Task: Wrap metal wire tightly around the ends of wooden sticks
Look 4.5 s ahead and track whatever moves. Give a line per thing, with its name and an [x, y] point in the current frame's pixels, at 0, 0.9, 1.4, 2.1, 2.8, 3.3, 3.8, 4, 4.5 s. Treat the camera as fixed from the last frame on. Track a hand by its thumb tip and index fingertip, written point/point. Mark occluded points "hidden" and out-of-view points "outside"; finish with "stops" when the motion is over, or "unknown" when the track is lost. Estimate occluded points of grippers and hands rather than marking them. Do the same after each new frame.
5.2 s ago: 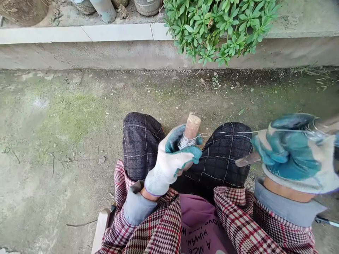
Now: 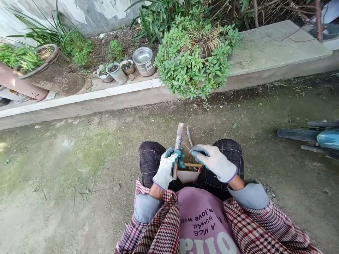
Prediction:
longer wooden stick wrapped with wire: [177, 150] [191, 142] [198, 142] [196, 178] [204, 152] [202, 157] [199, 168] [200, 163] [199, 158]
thin metal wire: [186, 147] [186, 136] [190, 139] [189, 179] [196, 148] [194, 156] [192, 167] [192, 163] [193, 156]
left hand: [182, 152]/[180, 150] [180, 143]/[173, 131] [189, 154]/[191, 152] [183, 155]/[184, 156] [190, 168]/[188, 168] [185, 159]/[185, 162] [188, 156]/[184, 159] [186, 155]/[184, 157] [191, 159]/[189, 161]
right hand: [193, 153]/[189, 155] [198, 156]/[197, 157] [205, 152]/[201, 146] [206, 176]/[205, 178] [209, 156]/[208, 161] [206, 161]/[206, 162] [207, 170]/[209, 175] [207, 166]/[208, 168] [205, 161]/[206, 167]

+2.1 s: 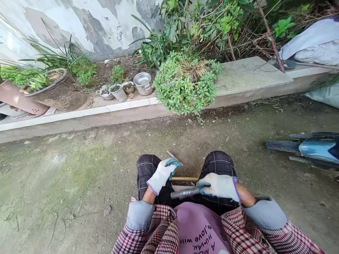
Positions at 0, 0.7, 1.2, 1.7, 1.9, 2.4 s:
longer wooden stick wrapped with wire: [193, 191] [198, 163] [197, 170] [194, 179] [196, 176] [193, 169]
thin metal wire: [185, 192] [191, 161] [190, 168] [188, 179] [188, 176] [189, 168]
left hand: [179, 167]/[180, 168] [186, 181]/[185, 181] [181, 172]/[181, 175] [184, 168]/[180, 172] [182, 167]/[180, 170] [187, 172]/[185, 174]
right hand: [202, 189]/[201, 192] [202, 167]/[203, 172] [202, 173]/[202, 175] [202, 181]/[205, 186] [203, 178]/[204, 180] [199, 172]/[201, 178]

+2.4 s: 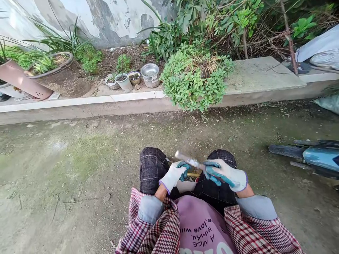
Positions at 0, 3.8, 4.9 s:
longer wooden stick wrapped with wire: [198, 165] [195, 181] [195, 170]
thin metal wire: [193, 164] [189, 180] [189, 168]
right hand: [204, 168]/[205, 174] [203, 184]/[202, 185] [198, 174]/[202, 179]

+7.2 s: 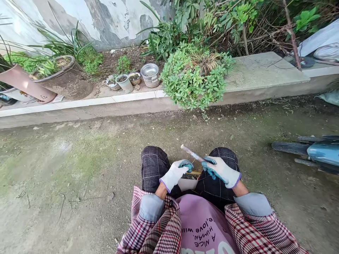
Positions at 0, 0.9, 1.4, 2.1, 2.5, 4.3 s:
longer wooden stick wrapped with wire: [201, 159] [199, 171] [201, 170] [203, 156] [205, 156] [200, 178]
thin metal wire: [194, 157] [193, 170] [195, 169] [196, 155] [198, 155] [195, 177]
right hand: [201, 163]/[201, 166] [202, 175]/[205, 178] [204, 173]/[204, 174] [203, 159]/[205, 163] [205, 158]/[205, 162] [207, 182]/[206, 182]

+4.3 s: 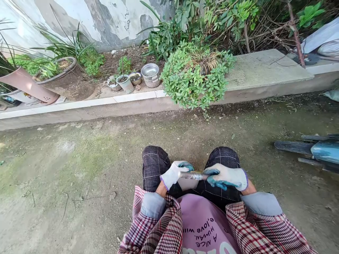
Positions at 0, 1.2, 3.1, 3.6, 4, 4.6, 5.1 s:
longer wooden stick wrapped with wire: [201, 177] [200, 180] [202, 176] [203, 163] [205, 164] [203, 170] [202, 163]
thin metal wire: [196, 176] [195, 180] [196, 176] [197, 161] [199, 160] [197, 169] [196, 159]
right hand: [208, 181]/[207, 182] [208, 185]/[207, 185] [207, 181]/[206, 181] [203, 167]/[202, 166] [205, 169]/[207, 171] [205, 173]/[204, 174] [203, 166]/[204, 167]

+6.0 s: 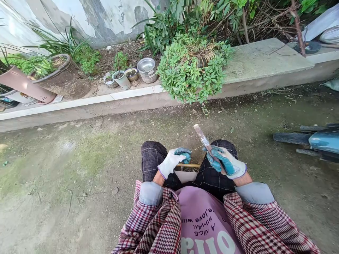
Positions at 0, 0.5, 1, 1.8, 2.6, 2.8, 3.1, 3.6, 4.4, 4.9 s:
longer wooden stick wrapped with wire: [209, 149] [208, 149] [206, 155] [203, 163] [203, 160] [199, 174] [201, 161] [201, 171] [206, 151] [198, 176]
thin metal wire: [200, 147] [200, 145] [200, 152] [197, 162] [197, 158] [193, 175] [195, 158] [196, 171] [200, 152] [191, 173]
left hand: [189, 158]/[190, 152] [187, 155]/[187, 152] [188, 160]/[191, 158] [189, 162]/[188, 163] [194, 161]/[189, 164] unknown
right hand: [210, 151]/[206, 152] [209, 152]/[207, 154] [207, 158]/[205, 160] [204, 169]/[205, 171] [204, 166]/[205, 168] [205, 178]/[204, 178] [202, 165]/[201, 164] [206, 175]/[205, 176] [204, 154]/[205, 158] [205, 180]/[203, 179]

